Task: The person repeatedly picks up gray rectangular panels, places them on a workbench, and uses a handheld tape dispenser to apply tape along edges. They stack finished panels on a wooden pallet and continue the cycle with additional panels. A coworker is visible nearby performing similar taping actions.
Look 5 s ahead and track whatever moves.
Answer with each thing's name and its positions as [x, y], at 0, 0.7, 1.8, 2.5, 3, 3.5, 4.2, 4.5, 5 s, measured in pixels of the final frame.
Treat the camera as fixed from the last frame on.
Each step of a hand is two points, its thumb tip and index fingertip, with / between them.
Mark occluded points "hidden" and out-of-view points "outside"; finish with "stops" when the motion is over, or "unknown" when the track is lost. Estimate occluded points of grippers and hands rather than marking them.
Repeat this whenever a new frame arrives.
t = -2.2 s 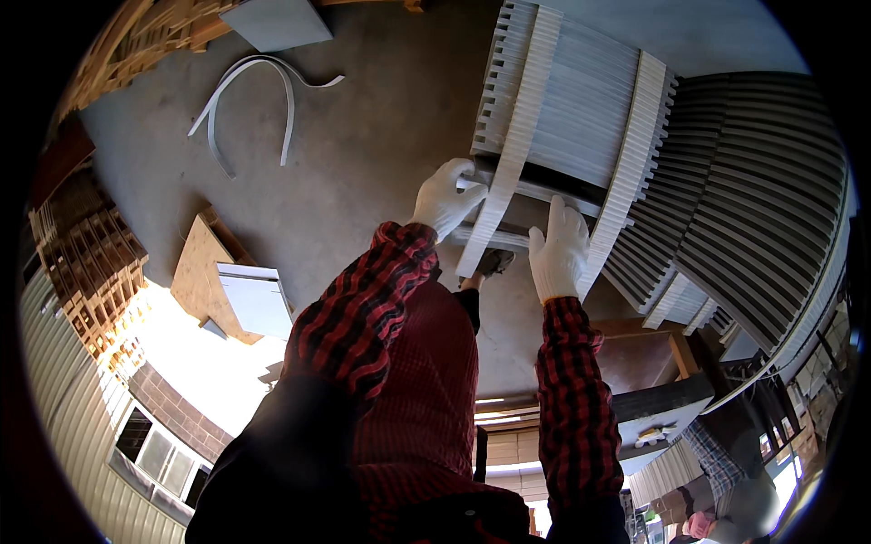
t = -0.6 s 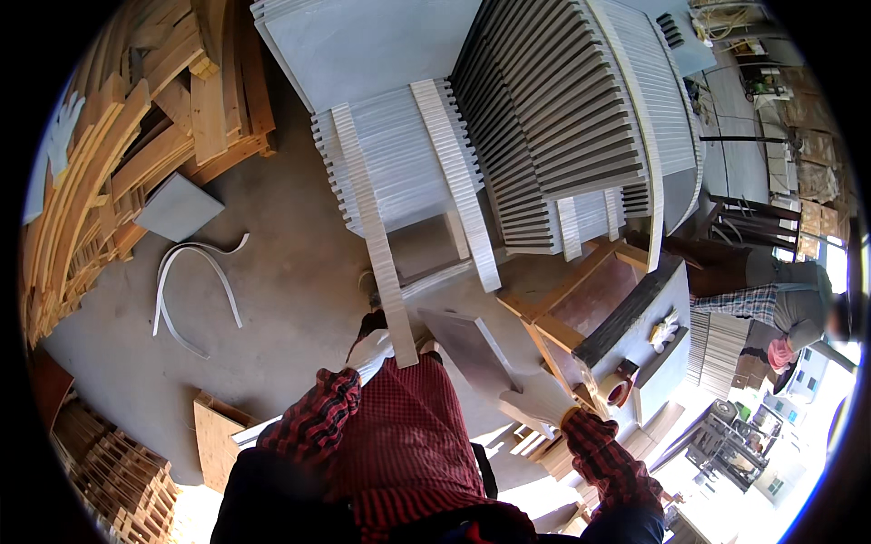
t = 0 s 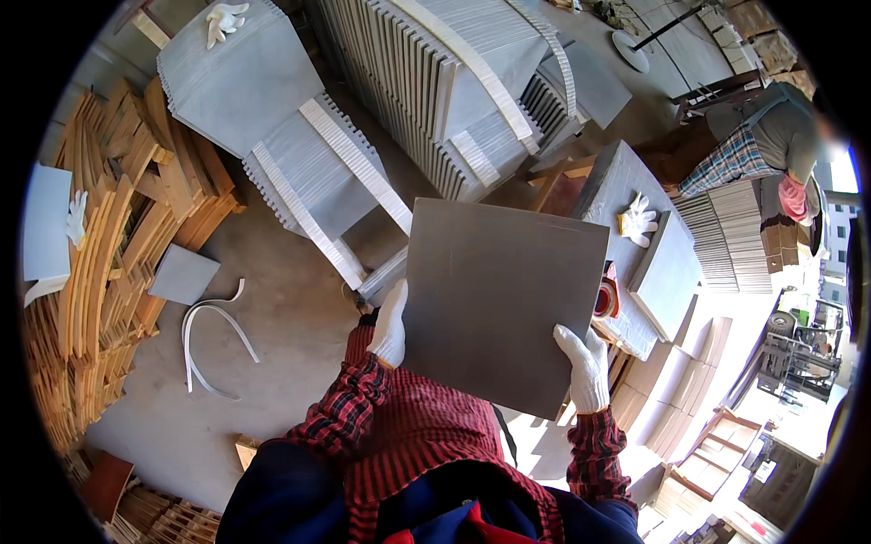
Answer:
gray square panel: [501, 302] [464, 145] [479, 62] [484, 55] [492, 44] [480, 48] [475, 54] [489, 51] [489, 43]
loose white work glove: [636, 220] [636, 220] [636, 220] [643, 113] [475, 82] [545, 19] [529, 0] [419, 6] [444, 27]
left hand: [401, 281]/[421, 277] [346, 140]/[377, 141] [404, 91]/[413, 107] [413, 99]/[426, 116] [392, 99]/[423, 108] [425, 90]/[440, 98] [413, 99]/[433, 108] [410, 101]/[423, 115] [417, 95]/[431, 107]
right hand: [565, 329]/[557, 324] [573, 140]/[570, 134] [612, 139]/[630, 136] [632, 134]/[627, 133] [459, 106]/[449, 73] [506, 25]/[509, 8] [496, 3]/outside [393, 15]/[385, 12] [436, 43]/[417, 31]

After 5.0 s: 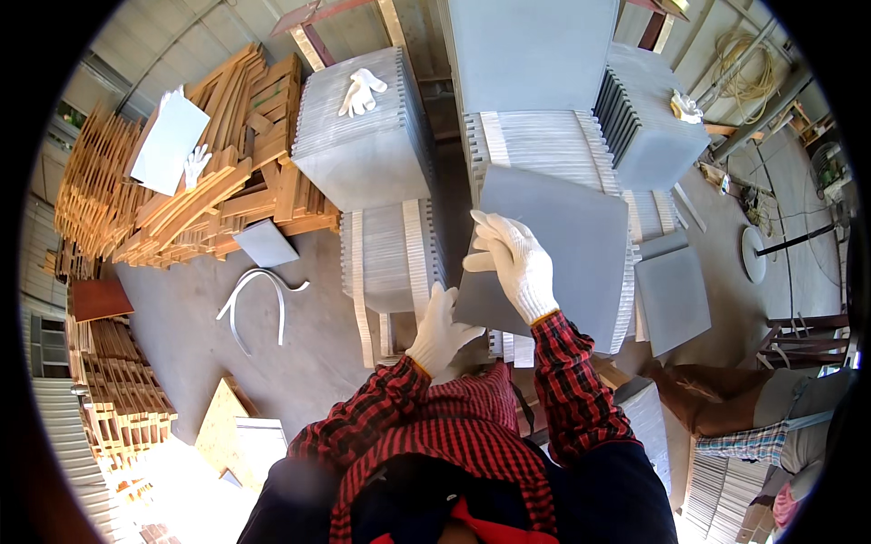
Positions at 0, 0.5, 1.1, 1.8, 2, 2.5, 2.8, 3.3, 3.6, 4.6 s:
gray square panel: [555, 256] [548, 260] [550, 261] [541, 260] [547, 263] [554, 261] [539, 262] [550, 260] stops
loose white work glove: [493, 245] [510, 185] [502, 183] [582, 190] [508, 186] [486, 192] [602, 190] [521, 317] [510, 303] [552, 140]
left hand: [451, 287]/[471, 291] [455, 292]/[472, 294] [467, 298]/[469, 300] [479, 287]/[473, 291] [478, 288]/[471, 293] [479, 287]/[475, 294] [476, 288]/[473, 292] [482, 283]/[475, 286] [476, 276]/[476, 285] [480, 249]/[481, 256]
right hand: [488, 250]/[480, 226] [495, 182]/[493, 172] [477, 182]/[483, 175] [575, 170]/[576, 171] [506, 169]/[508, 167] [482, 176]/[484, 174] [592, 173]/[593, 176] [517, 306]/[528, 297] [511, 280]/[510, 275] [622, 324]/[604, 319]

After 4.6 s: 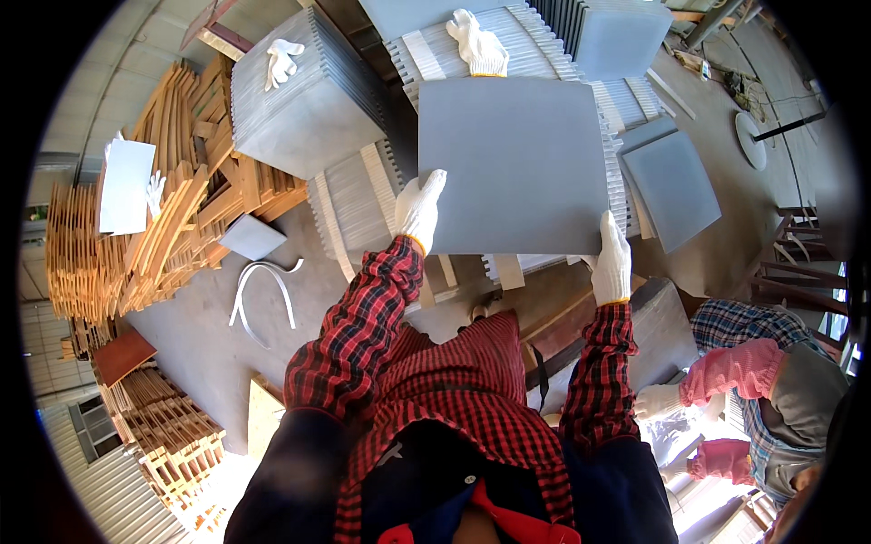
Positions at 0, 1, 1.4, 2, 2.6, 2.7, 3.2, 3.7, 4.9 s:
gray square panel: [512, 166] [417, 395] [465, 461] [535, 533] outside outside [598, 524] [633, 481] [649, 429]
left hand: [434, 175]/[442, 183] [330, 355]/[348, 359] [401, 418]/[414, 409] [513, 513]/[509, 507] [578, 515]/[573, 528] [582, 513]/[584, 520] [616, 492]/[617, 490] [640, 455]/[640, 446] [622, 423]/[621, 391]
right hand: [613, 219]/[593, 218] [445, 465]/[446, 451] [461, 514]/[456, 496] outside/[518, 541] outside outside outside [632, 514]/[626, 507] [649, 471]/[644, 468]

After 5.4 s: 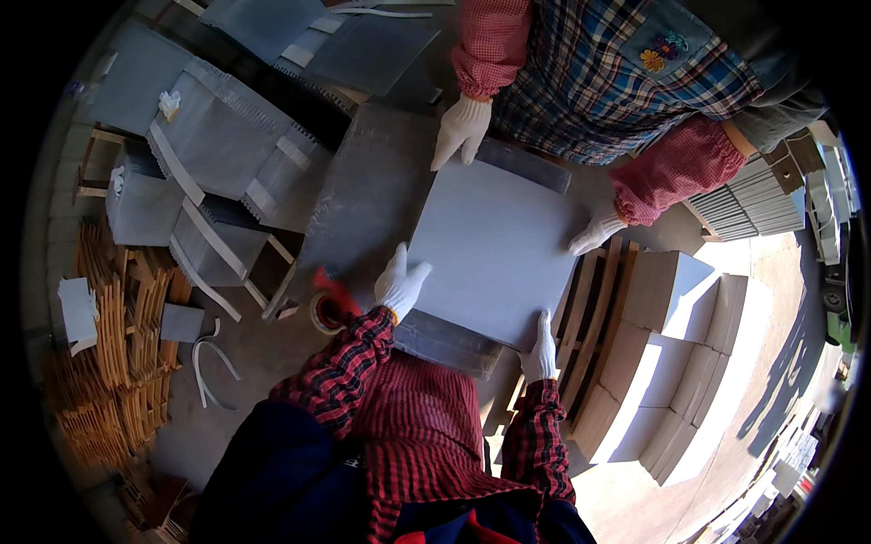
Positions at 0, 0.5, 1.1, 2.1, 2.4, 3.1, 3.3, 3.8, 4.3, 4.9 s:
gray square panel: [493, 253] [526, 260] [471, 266] [443, 289] [435, 293] [415, 245] [422, 206] [400, 258] [410, 282] [410, 282]
stack of gray panels: hidden hidden [530, 273] [466, 308] [459, 312] [467, 255] [490, 217] [454, 272] [417, 346] [417, 346]
left hand: [426, 265]/[400, 245] [459, 290]/[430, 270] [432, 279]/[431, 248] [429, 335]/[472, 322] [424, 340]/[483, 336] [426, 325]/[471, 313] [497, 311]/[512, 302] [344, 353]/[356, 330] [328, 437]/[333, 422] [277, 442]/[286, 431]
right hand: [516, 337]/[544, 307] [579, 321]/[579, 314] [480, 358]/[550, 341] [506, 364]/[502, 325] [511, 367]/[503, 327] [430, 376]/[495, 361] [432, 337]/[502, 338] [431, 328]/[481, 310] [446, 303]/[503, 268] [366, 380]/[400, 369]

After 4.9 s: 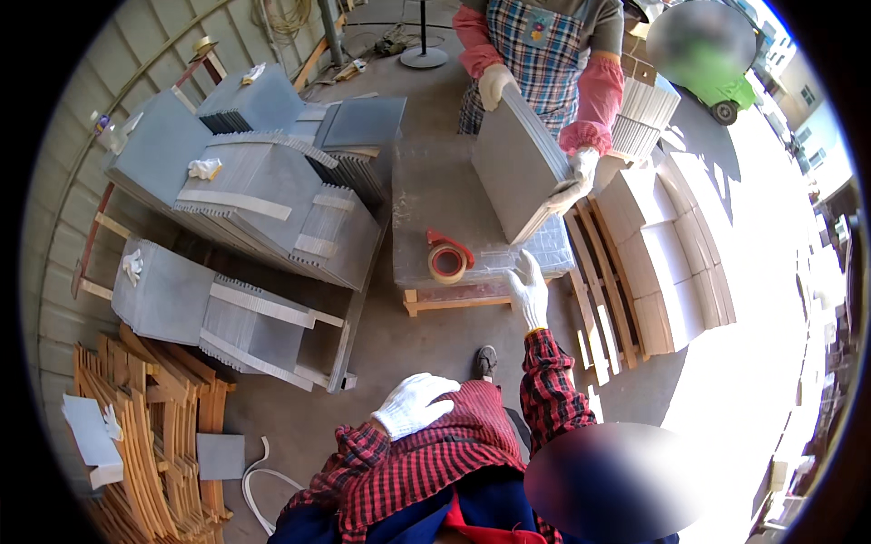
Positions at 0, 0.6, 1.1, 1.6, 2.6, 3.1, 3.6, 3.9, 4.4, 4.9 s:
white cardboard box: outside outside outside outside outside outside outside outside outside [475, 465]
left hand: [450, 405]/[454, 388] [453, 482]/[467, 475] outside outside/[488, 541] outside/[474, 540] outside/[460, 542] outside/[453, 540] outside [449, 526]/[451, 520] [441, 425]/[447, 431]
right hand: [506, 275]/[523, 254] [463, 524]/[467, 523] outside outside outside/[378, 543] outside outside outside outside [509, 507]/[516, 497]

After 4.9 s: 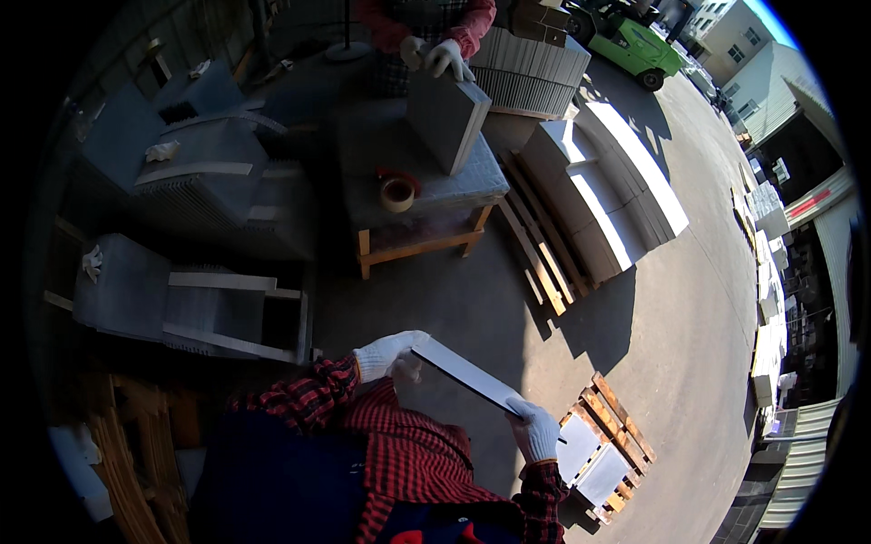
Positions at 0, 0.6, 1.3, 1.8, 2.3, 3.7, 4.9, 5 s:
red tape dispenser: [396, 190] [395, 189] [354, 164] [359, 143] hidden [355, 80] hidden hidden
white cardboard box: [463, 377] [514, 258] [448, 143] [429, 124] [404, 88] [383, 94] [413, 94] [413, 96]
left hand: [420, 334]/[427, 344] [407, 223]/[419, 194] [362, 182]/[370, 178] [363, 161]/[375, 150] [379, 83]/[393, 81] [340, 95]/[350, 98] [379, 118]/[390, 85] [381, 118]/[391, 85]
right hand: [510, 414]/[513, 402] [576, 286]/[577, 276] [506, 142]/[509, 137] [487, 115]/[489, 113] [457, 100]/[460, 102] [440, 101]/[446, 117] [451, 135]/[456, 99] [451, 138]/[456, 102]

